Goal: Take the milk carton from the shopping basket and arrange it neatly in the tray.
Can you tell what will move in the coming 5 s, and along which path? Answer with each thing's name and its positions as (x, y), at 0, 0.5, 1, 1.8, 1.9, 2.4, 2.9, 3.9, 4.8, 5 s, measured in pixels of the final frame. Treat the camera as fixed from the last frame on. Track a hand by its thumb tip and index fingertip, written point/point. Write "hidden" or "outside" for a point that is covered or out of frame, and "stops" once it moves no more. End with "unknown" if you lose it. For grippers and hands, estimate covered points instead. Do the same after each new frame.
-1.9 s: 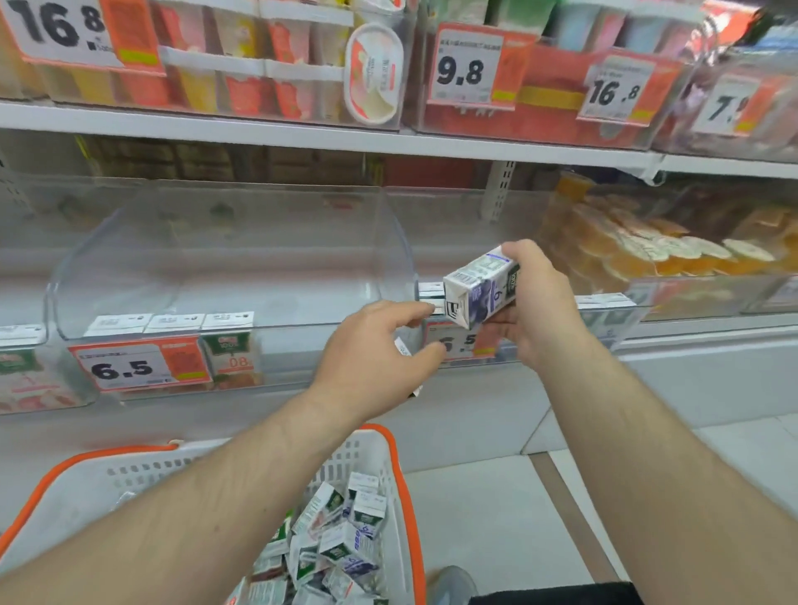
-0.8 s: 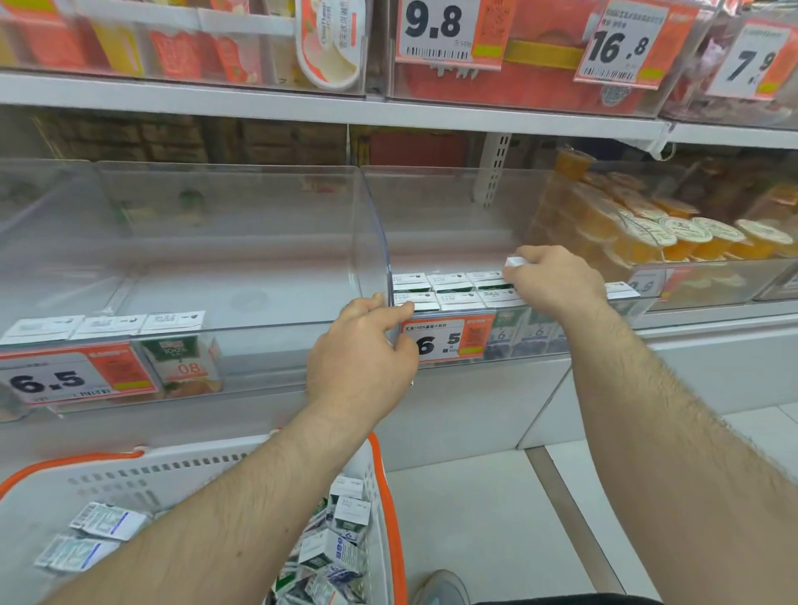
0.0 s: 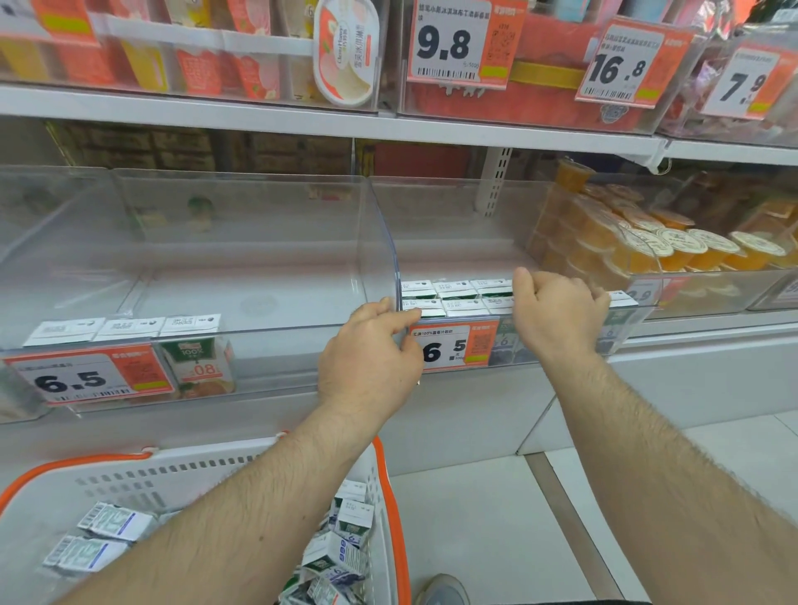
orange and green drink carton: hidden (324, 393) (178, 414) (247, 292) (245, 320) (233, 355) stops
purple grape drink carton: hidden hidden hidden hidden hidden hidden hidden hidden (98, 515) (7, 489)
pink peach drink carton: hidden hidden hidden hidden hidden hidden hidden hidden (191, 521) (89, 509)
left hand: (405, 329)/(415, 301) (339, 306)/(348, 302) (144, 354)/(190, 358) (139, 414)/(120, 314) (141, 412)/(121, 312) (130, 410)/(124, 314) (128, 411)/(129, 317) outside/(170, 545) (111, 511)/(100, 460) outside/(16, 442)
right hand: (528, 268)/(526, 314) (432, 261)/(425, 288) (196, 409)/(209, 373) (247, 272)/(265, 270) (239, 300)/(255, 302) (233, 352)/(249, 352) (244, 352)/(255, 332) (276, 563)/(268, 541) (219, 518)/(218, 483) (133, 503)/(148, 453)

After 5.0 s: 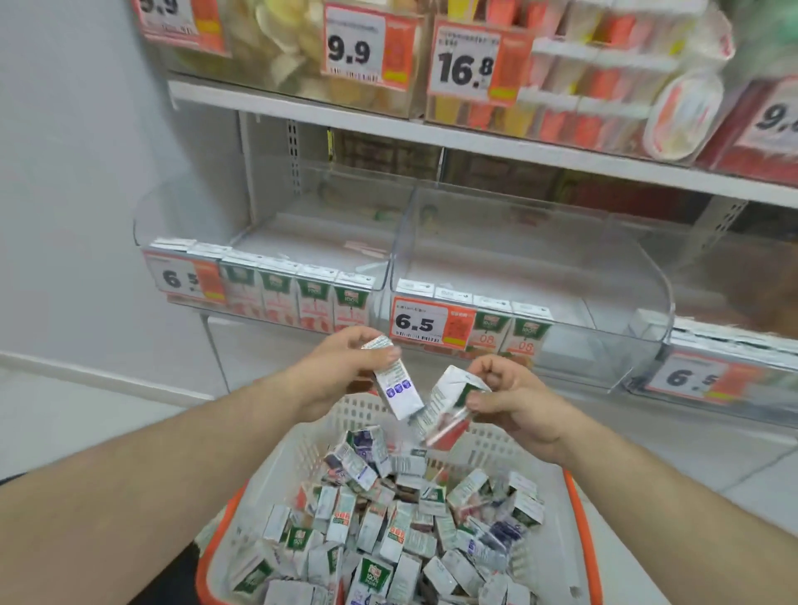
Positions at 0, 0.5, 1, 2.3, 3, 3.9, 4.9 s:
purple grape drink carton: (394, 378) (347, 362) (305, 417) (220, 306) (225, 304) (181, 301) (380, 303)
pink peach drink carton: (449, 407) (414, 358) (384, 361) (253, 221) (186, 235) stops
left hand: (403, 358)/(392, 351) (363, 325)/(380, 339) (395, 396)/(388, 373) (187, 246)/(164, 262) (191, 250)/(153, 254) (128, 221)/(153, 261) (351, 281)/(389, 305)
right hand: (463, 414)/(465, 385) (443, 348)/(428, 330) (413, 354)/(392, 326) (264, 215)/(265, 210) (201, 232)/(198, 246) (216, 182)/(223, 195) (383, 335)/(380, 299)

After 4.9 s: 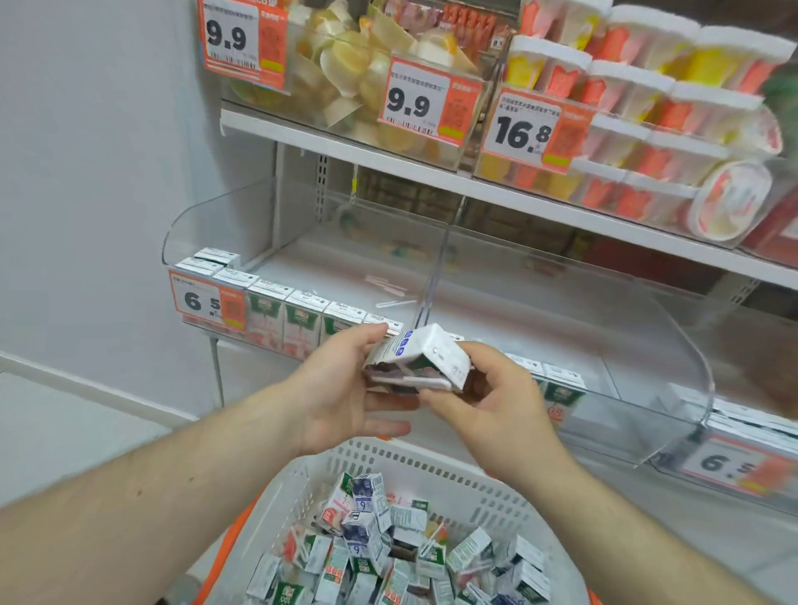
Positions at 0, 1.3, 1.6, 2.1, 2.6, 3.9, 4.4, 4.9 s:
purple grape drink carton: (418, 359) (749, 435) outside outside hidden hidden hidden hidden
left hand: (388, 332)/(423, 359) (735, 455)/(728, 400) (766, 488)/(795, 434) (717, 483)/(777, 434) (725, 478)/outside (409, 587)/(411, 564) (400, 604)/(399, 560) (404, 547)/(404, 514)
right hand: (420, 396)/(423, 358) (792, 403)/(785, 431) outside outside outside outside outside outside/(483, 603)

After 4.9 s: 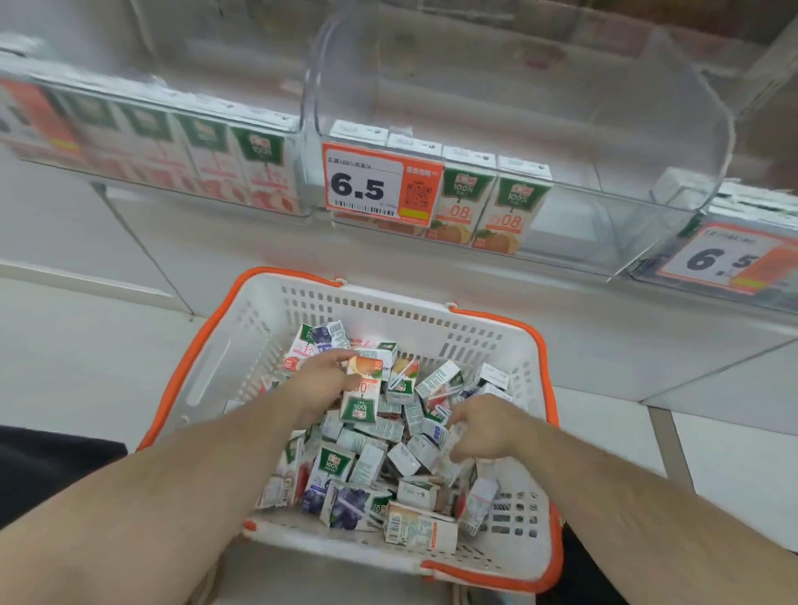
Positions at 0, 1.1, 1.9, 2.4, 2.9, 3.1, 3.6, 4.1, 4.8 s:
orange and green drink carton: (362, 389) (268, 280) (96, 120) (39, 151) (98, 178) (102, 180) (92, 186) (219, 165) (479, 153)
pink peach drink carton: (454, 452) (404, 247) outside outside (74, 62) (80, 66) (64, 57) stops
left hand: (358, 382)/(361, 354) (372, 221)/(367, 218) (110, 84)/outside outside outside/(65, 119) outside/(63, 122) outside/(53, 117) (123, 77)/(203, 105) (464, 218)/(445, 109)
right hand: (450, 455)/(443, 420) (392, 183)/(429, 216) outside outside (28, 50)/(81, 60) (75, 62)/(97, 87) outside (193, 119)/(177, 167) (451, 161)/(512, 12)

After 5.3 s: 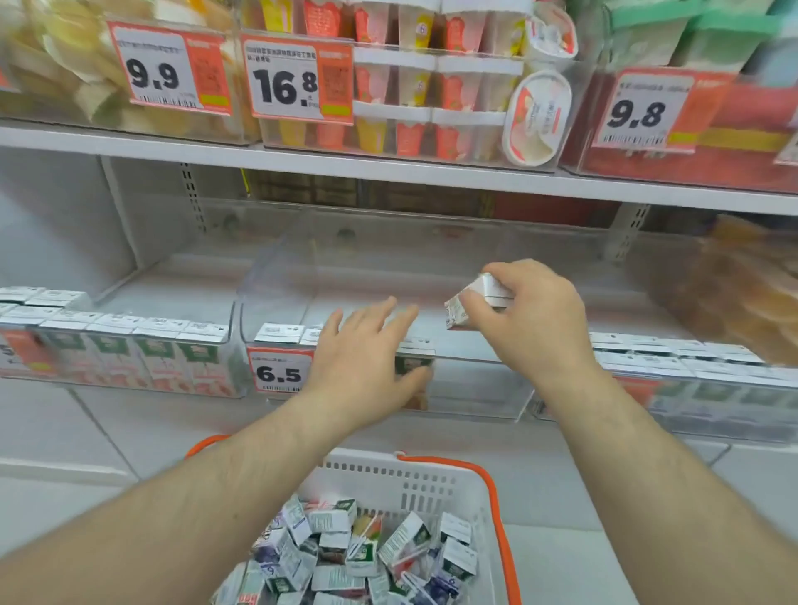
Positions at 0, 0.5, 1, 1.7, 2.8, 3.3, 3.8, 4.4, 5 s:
orange and green drink carton: (478, 303) (453, 377) (447, 389) (455, 370) stops
pink peach drink carton: hidden hidden hidden (329, 545) (330, 499) (284, 504) (327, 536) (500, 484) (495, 454)
purple grape drink carton: hidden hidden hidden hidden (395, 567) (370, 473) (364, 415) (530, 413) (672, 378)
left hand: (431, 360)/(415, 295) (423, 363)/(421, 314) (398, 388)/(405, 360) (313, 554)/(325, 536) (322, 494)/(320, 469) (312, 428)/(309, 449) (370, 460)/(369, 417) (518, 430)/(517, 407) (586, 417)/(574, 342)
right hand: (469, 288)/(483, 293) (427, 334)/(470, 364) (415, 321)/(450, 339) (400, 555)/(403, 562) (387, 602)/(386, 541) (407, 478)/(346, 426) (401, 415)/(391, 346) (515, 401)/(535, 362) (629, 376)/(729, 326)

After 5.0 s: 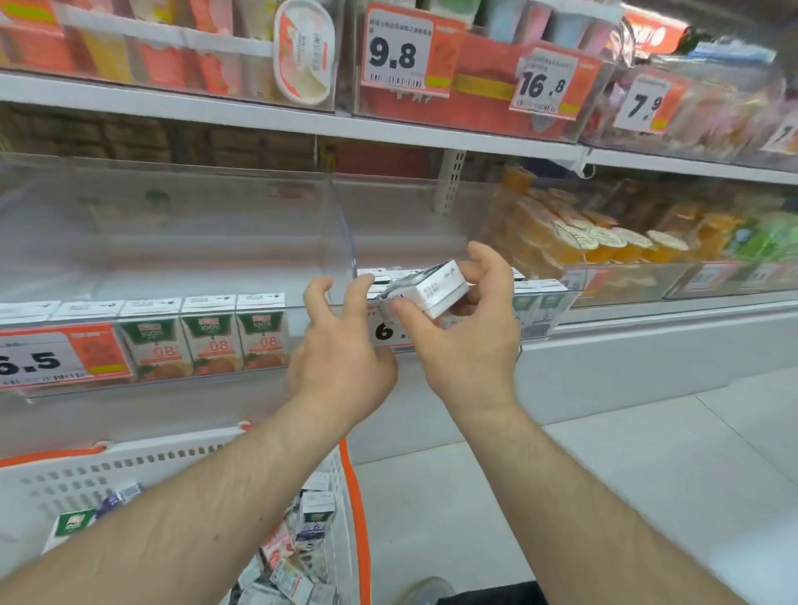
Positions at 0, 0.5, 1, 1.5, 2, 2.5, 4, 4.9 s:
pink peach drink carton: (300, 394) (307, 378) (315, 377) (313, 378) (305, 402) (258, 371) outside outside
purple grape drink carton: (426, 292) (531, 240) hidden hidden hidden hidden hidden hidden
left hand: (382, 343)/(366, 277) (380, 359)/(390, 283) (387, 357)/(385, 281) (384, 362)/(393, 282) (303, 320)/(296, 309) (214, 324)/(270, 338) outside outside
right hand: (394, 296)/(462, 242) (516, 239)/(541, 211) (519, 261)/(541, 277) (501, 254)/(533, 269) (362, 260)/(351, 267) (244, 348)/(250, 323) outside outside

